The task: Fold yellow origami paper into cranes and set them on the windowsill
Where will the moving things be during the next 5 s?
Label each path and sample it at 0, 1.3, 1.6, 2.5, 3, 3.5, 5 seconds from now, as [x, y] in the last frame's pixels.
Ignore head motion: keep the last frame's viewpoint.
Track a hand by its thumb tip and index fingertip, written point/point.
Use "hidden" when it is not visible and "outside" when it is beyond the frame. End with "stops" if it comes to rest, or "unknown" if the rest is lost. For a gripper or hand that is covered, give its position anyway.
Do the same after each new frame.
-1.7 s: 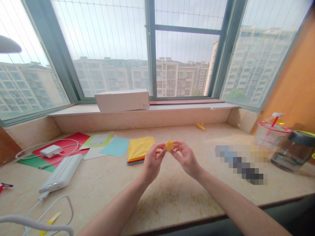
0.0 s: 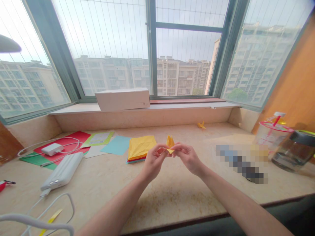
yellow origami crane: [170, 145] [170, 148] [170, 151] [171, 150] [170, 150] [170, 148] [167, 150]
left hand: [170, 150]/[169, 150] [169, 150]/[170, 148] [167, 150]/[169, 146] [172, 154]/[170, 151] [169, 150]/[166, 145] [171, 151]/[167, 143] [165, 145]/[166, 148]
right hand: [174, 152]/[172, 152] [174, 151]/[172, 149] [176, 150]/[171, 149] [175, 150]/[173, 151] [174, 151]/[174, 150] [171, 150]/[167, 147] [172, 152]/[168, 146]

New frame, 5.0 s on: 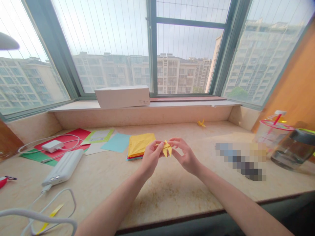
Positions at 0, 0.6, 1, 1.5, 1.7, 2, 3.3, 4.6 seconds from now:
left hand: [165, 143]/[166, 145] [167, 145]/[166, 145] [169, 148]/[168, 148] [171, 149]/[167, 141] [172, 150]/[170, 146] [173, 151]/[172, 148] [173, 152]/[169, 151] [170, 149]/[170, 150]
right hand: [172, 150]/[168, 144] [171, 150]/[169, 149] [170, 149]/[170, 145] [175, 145]/[175, 139] [177, 143]/[175, 137] [176, 144]/[174, 139] [174, 148]/[174, 147] [172, 151]/[172, 151]

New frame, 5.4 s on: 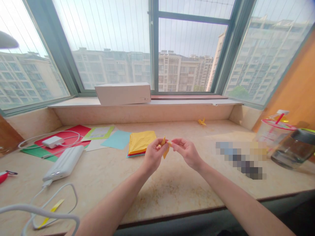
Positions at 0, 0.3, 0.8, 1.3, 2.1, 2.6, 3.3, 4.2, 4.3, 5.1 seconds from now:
right hand: [173, 145]/[172, 143] [173, 144]/[171, 150] [172, 147]/[171, 151] [174, 146]/[173, 150] stops

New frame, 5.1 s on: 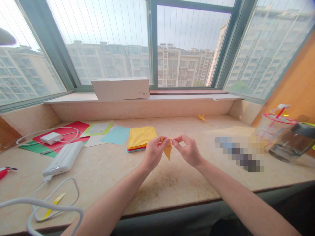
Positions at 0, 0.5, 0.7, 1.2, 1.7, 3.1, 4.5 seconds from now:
yellow origami crane: [168, 148] [166, 148] [166, 148] [168, 146] [168, 138] [175, 137] [171, 135]
right hand: [173, 141]/[173, 143] [172, 140]/[171, 142] [172, 140]/[172, 143] [174, 137]/[174, 140] [176, 136]/[175, 138] [182, 130]/[181, 132] [174, 139]/[172, 135]

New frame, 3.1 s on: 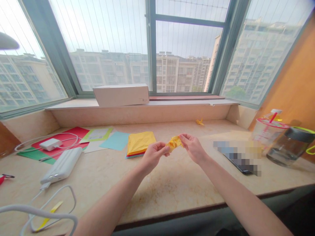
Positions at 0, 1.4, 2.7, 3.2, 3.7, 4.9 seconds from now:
yellow origami crane: [174, 142] [170, 140] [170, 148] [171, 149] [170, 144] [175, 140]
left hand: [171, 147]/[170, 151] [171, 147]/[167, 149] [170, 149]/[170, 145] [172, 153]/[173, 145] [164, 142]/[167, 141] [167, 143]/[165, 149]
right hand: [180, 135]/[179, 137] [173, 144]/[171, 141] [173, 146]/[171, 148] [173, 146]/[172, 146] [173, 142]/[171, 149] [183, 135]/[180, 135]

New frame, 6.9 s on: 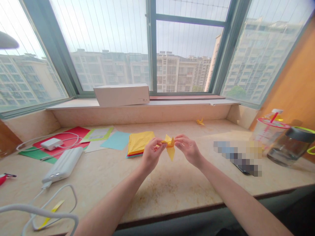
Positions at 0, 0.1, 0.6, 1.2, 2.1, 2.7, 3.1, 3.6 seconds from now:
yellow origami crane: [170, 145] [170, 145] [175, 149] [177, 149] [171, 146] [169, 146] [171, 143] [189, 121]
left hand: [167, 144]/[167, 145] [168, 145]/[168, 147] [171, 146]/[169, 147] [178, 154]/[177, 159] [166, 143]/[165, 145] [164, 143]/[164, 146] [164, 143]/[163, 145] [166, 149]/[165, 155]
right hand: [176, 142]/[173, 142] [177, 139]/[173, 138] [174, 143]/[172, 138] [176, 139]/[175, 137] [174, 141]/[172, 144] [173, 143]/[172, 142] [176, 139]/[174, 140] [192, 118]/[191, 119]

